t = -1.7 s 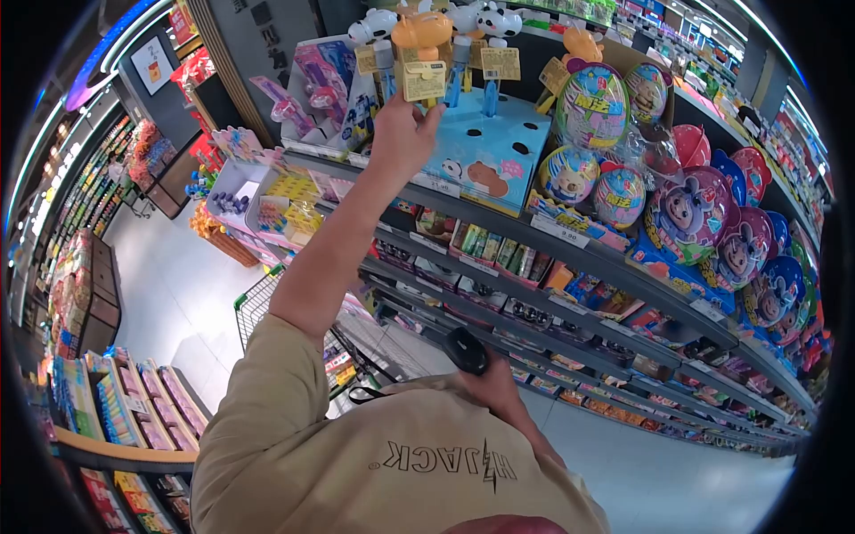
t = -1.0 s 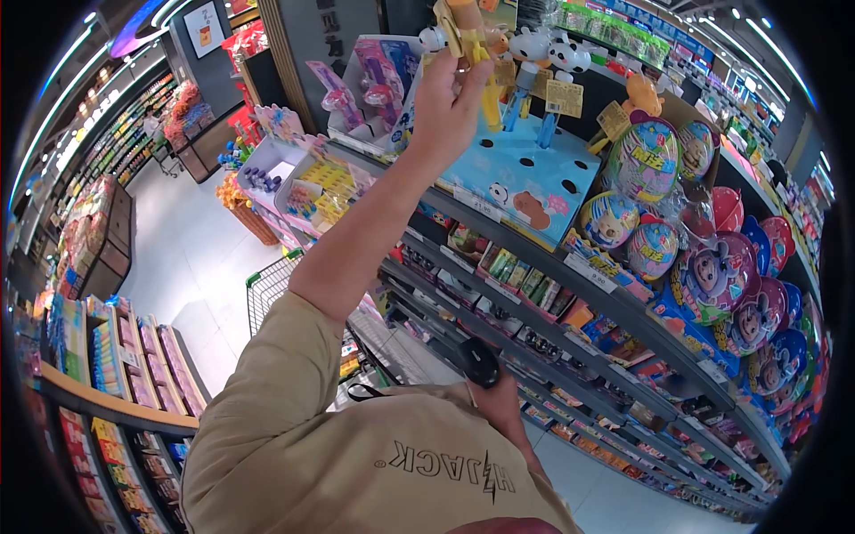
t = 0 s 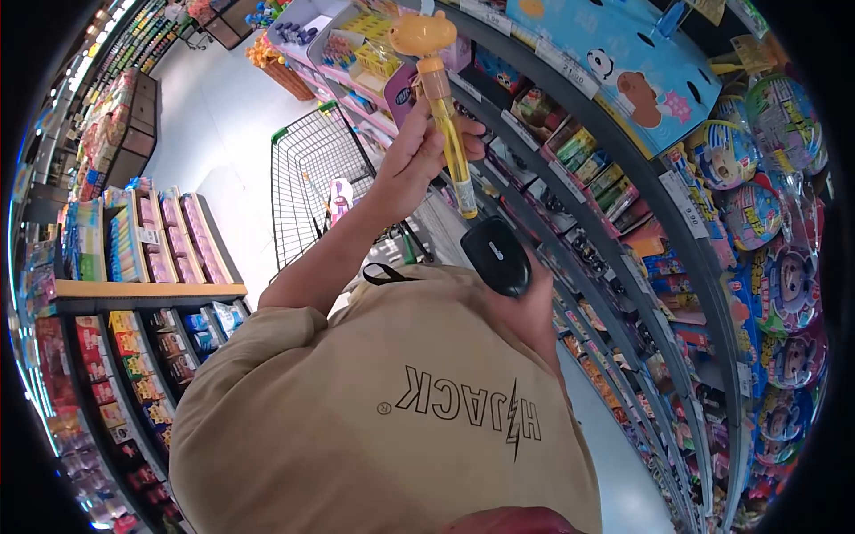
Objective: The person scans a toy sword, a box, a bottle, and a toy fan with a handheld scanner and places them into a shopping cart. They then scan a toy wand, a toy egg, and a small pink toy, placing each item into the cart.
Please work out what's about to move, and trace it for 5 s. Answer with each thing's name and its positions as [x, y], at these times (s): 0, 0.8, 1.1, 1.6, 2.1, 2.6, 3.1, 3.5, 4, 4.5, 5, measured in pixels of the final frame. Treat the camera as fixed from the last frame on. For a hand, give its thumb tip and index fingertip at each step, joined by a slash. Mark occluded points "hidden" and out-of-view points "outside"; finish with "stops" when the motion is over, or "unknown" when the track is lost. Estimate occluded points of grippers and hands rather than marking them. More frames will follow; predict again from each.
black handheld barcode scanner: [497, 256] [497, 258] [500, 259] [502, 253] [494, 249] [500, 261] [491, 262] [451, 255] [406, 257] [364, 259] [387, 284]
orange animal-head toy fan wand: [440, 104] [425, 157] [432, 171] [433, 164] [456, 182] [442, 190] [417, 180] [407, 181] [324, 295] [270, 410] [323, 183]
left hand: [439, 130]/[449, 93] [411, 137]/[426, 176] [448, 198]/[445, 189] [459, 181]/[458, 174] [476, 197]/[460, 218] [441, 205]/[450, 214] [374, 174]/[395, 204] [324, 190]/[344, 201] [191, 251]/[210, 252] [113, 300]/[131, 302] [274, 198]/[268, 184]
right hand: [486, 275]/[495, 250] [482, 272]/[494, 248] [487, 275]/[498, 254] [490, 267]/[503, 251] [489, 271]/[499, 250] [489, 273]/[498, 250] [482, 277]/[487, 258] [441, 273]/[444, 249] [378, 281]/[388, 259] [350, 284]/[359, 264] [369, 296]/[387, 289]

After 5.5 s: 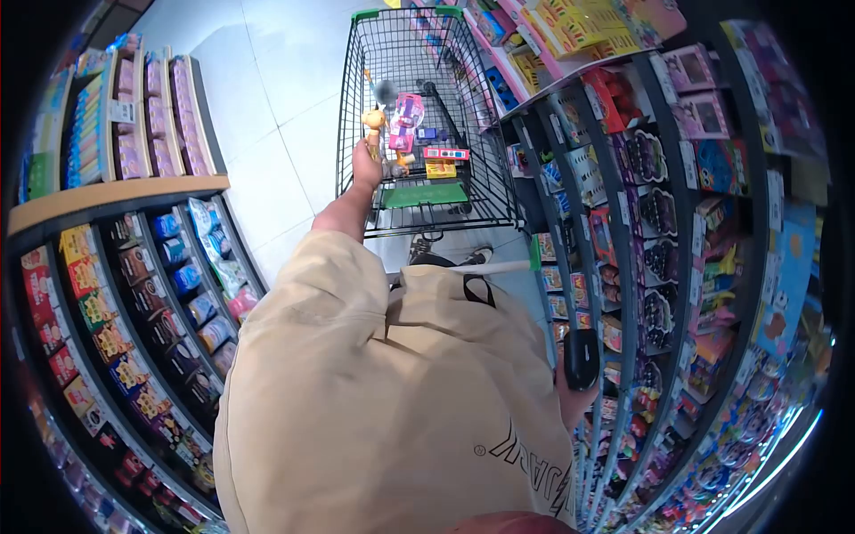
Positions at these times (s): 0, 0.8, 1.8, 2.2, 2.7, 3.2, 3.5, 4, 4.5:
black handheld barcode scanner: [580, 358] [575, 339] [594, 376] [616, 405] [616, 419] [598, 434] [582, 436] [604, 439] [640, 436]
orange animal-head toy fan wand: [374, 133] [377, 142] [417, 210] stops
wire shopping cart with green trim: [418, 127] [418, 127] [453, 157] [472, 185] [483, 220] [482, 228] [479, 228] [475, 220] [475, 220]
left hand: [379, 158]/[369, 141] [385, 169]/[370, 164] [421, 226]/[418, 223] [434, 251]/[421, 244] [459, 291]/[442, 284] [469, 314]/[459, 310] [471, 312]/[458, 308] [584, 328]/[591, 319] [668, 319]/[656, 318]
right hand: [558, 359]/[575, 354] [551, 344]/[577, 339] [578, 392]/[594, 375] [604, 418]/[616, 404] [606, 429]/[616, 417] [587, 442]/[597, 431] [570, 446]/[581, 434] [593, 448]/[604, 436] [633, 443]/[641, 434]

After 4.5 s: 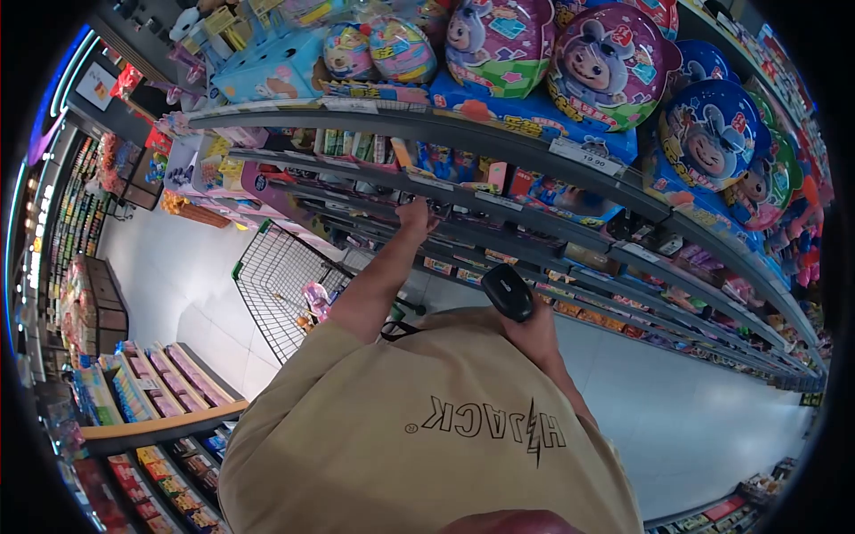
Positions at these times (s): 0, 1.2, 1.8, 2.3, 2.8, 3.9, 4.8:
black handheld barcode scanner: [508, 292] [384, 322] [375, 365] [415, 379] [429, 367] [571, 326] [496, 345]
purple grape-shaped candy pouch: [425, 211] [336, 297] [290, 345] [315, 342] hidden hidden hidden
purple and green toy egg: [500, 43] [500, 43] [500, 43] [500, 43] [500, 43] [497, 32] [400, 298]
left hand: [421, 189]/[424, 202] [306, 299]/[308, 294] [296, 347]/[295, 351] [321, 348]/[328, 348] [339, 365]/[341, 369] [527, 76]/outside [374, 353]/[360, 288]
right hand: [503, 309]/[511, 289] [390, 341]/[389, 321] [372, 381]/[378, 362] [404, 394]/[419, 381] [418, 383]/[430, 368] [571, 347]/[573, 319] [497, 368]/[482, 342]

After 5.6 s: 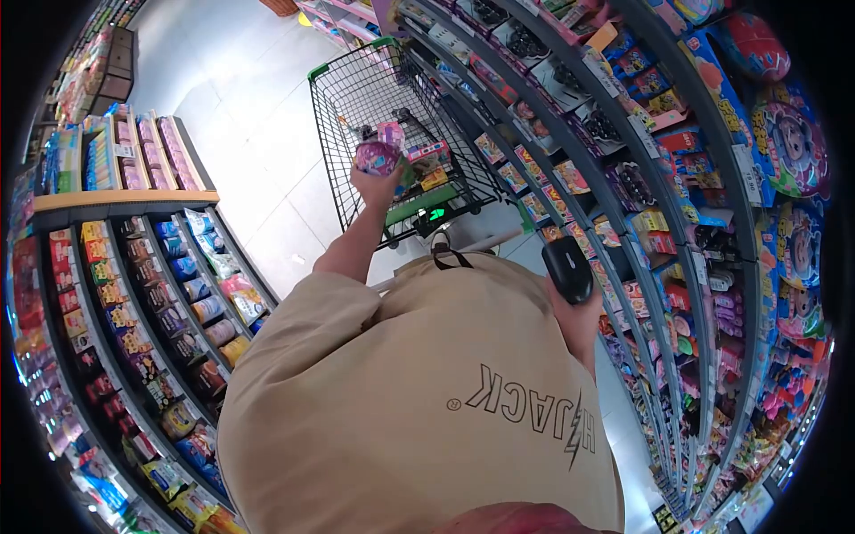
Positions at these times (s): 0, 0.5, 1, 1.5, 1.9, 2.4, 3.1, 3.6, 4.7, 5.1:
black handheld barcode scanner: [568, 270] [568, 291] [611, 294] [669, 318] [665, 327] [665, 324] [688, 429] [592, 352] [631, 301] [621, 306]
purple and green toy egg: [788, 140] [788, 140] [788, 140] [792, 144] [746, 143] [624, 158] [497, 129] [502, 129] [394, 159] [422, 167]
left hand: [401, 169]/[356, 164] [407, 208]/[401, 197] [555, 155]/[559, 129] unknown
right hand: [550, 279]/[562, 265] [547, 306]/[565, 291] [600, 313]/[612, 292] [658, 334]/[669, 315] [659, 339]/[667, 331] [661, 334]/[669, 327] [681, 427]/[688, 434] [583, 358]/[591, 355] [615, 307]/[617, 305] [602, 311]/[609, 311]

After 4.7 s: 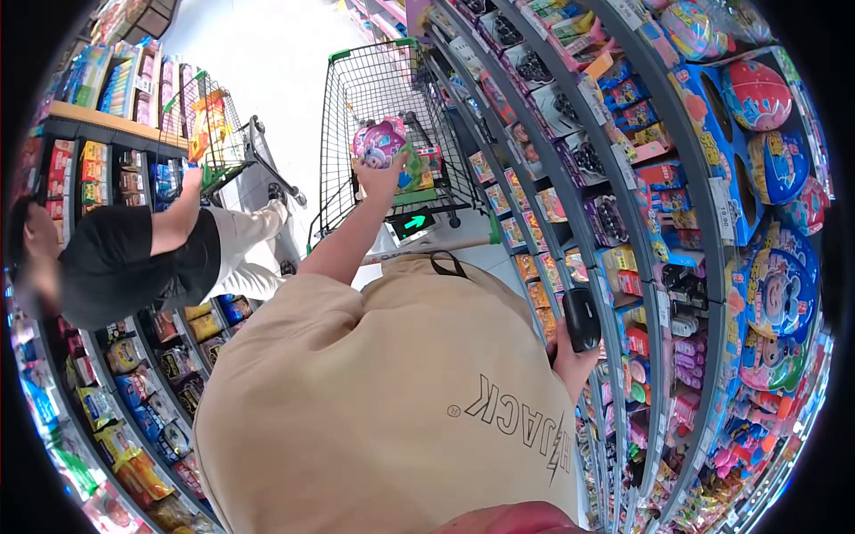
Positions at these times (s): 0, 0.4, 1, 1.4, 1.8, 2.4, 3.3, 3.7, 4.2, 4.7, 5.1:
black handheld barcode scanner: [581, 319] [569, 322] [567, 347] [599, 377] [624, 408] [628, 423] [564, 422] [548, 439] [562, 437] [608, 451] [635, 457]
purple and green toy egg: [383, 148] [411, 166] [448, 224] stops
blue and yellow toy egg: [778, 291] [778, 291] [778, 291] [778, 291] [778, 281] [734, 238] [398, 224] [400, 226] [396, 219] stops
left hand: [404, 157]/[364, 163] [409, 191]/[389, 192] [409, 202]/[404, 202] [494, 208]/[498, 192] [760, 331]/[794, 286] [744, 313]/[768, 290] [410, 240]/[368, 245] [411, 259]/[388, 249] [433, 270]/[437, 257] [737, 379]/[771, 351] [766, 382]/[787, 343]
right hand: [562, 321]/[566, 321] [549, 322]/[556, 325] [550, 353]/[554, 351] [585, 387]/[593, 378] [611, 419]/[618, 407] [617, 427]/[629, 416] [544, 423]/[547, 421] [529, 435]/[533, 432] [545, 446]/[548, 440] [594, 461]/[601, 448] [623, 464]/[633, 453]

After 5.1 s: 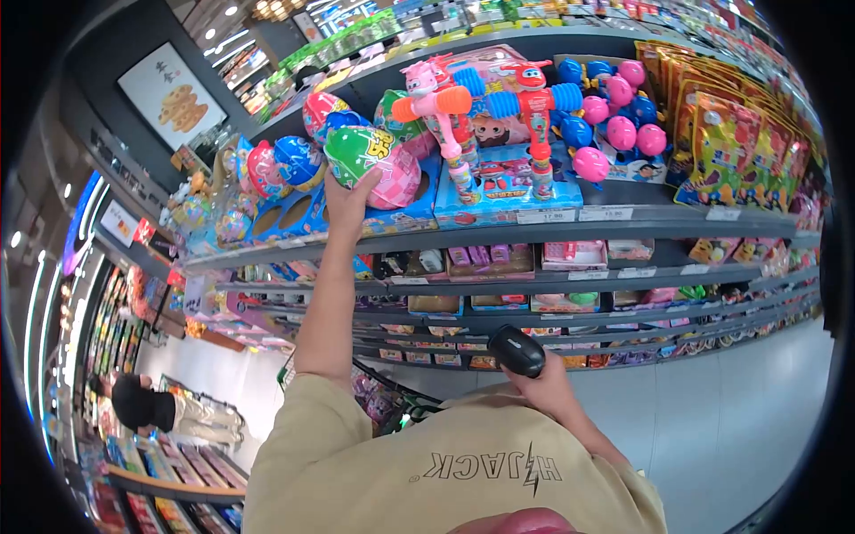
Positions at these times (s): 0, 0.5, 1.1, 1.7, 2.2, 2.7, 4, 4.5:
black handheld barcode scanner: [516, 351] [491, 352] [411, 391] [393, 436] [426, 457] [529, 478] [624, 504] [620, 499]
green and pink toy egg: [373, 166] [367, 290] [320, 383] [347, 435] [352, 440] [364, 447] [417, 469] [418, 468]
left hand: [379, 172]/[351, 155] [329, 326]/[342, 274] [316, 388]/[307, 380] [366, 436]/[346, 434] [379, 438]/[363, 433] [380, 435]/[366, 437] [442, 473]/[438, 477] [442, 471]/[436, 471]
right hand: [505, 373]/[508, 353] [485, 375]/[478, 346] [407, 412]/[408, 393] [382, 452]/[394, 441] [412, 471]/[424, 463] [513, 493]/[524, 483] [605, 514]/[608, 517] [603, 512]/[608, 510]

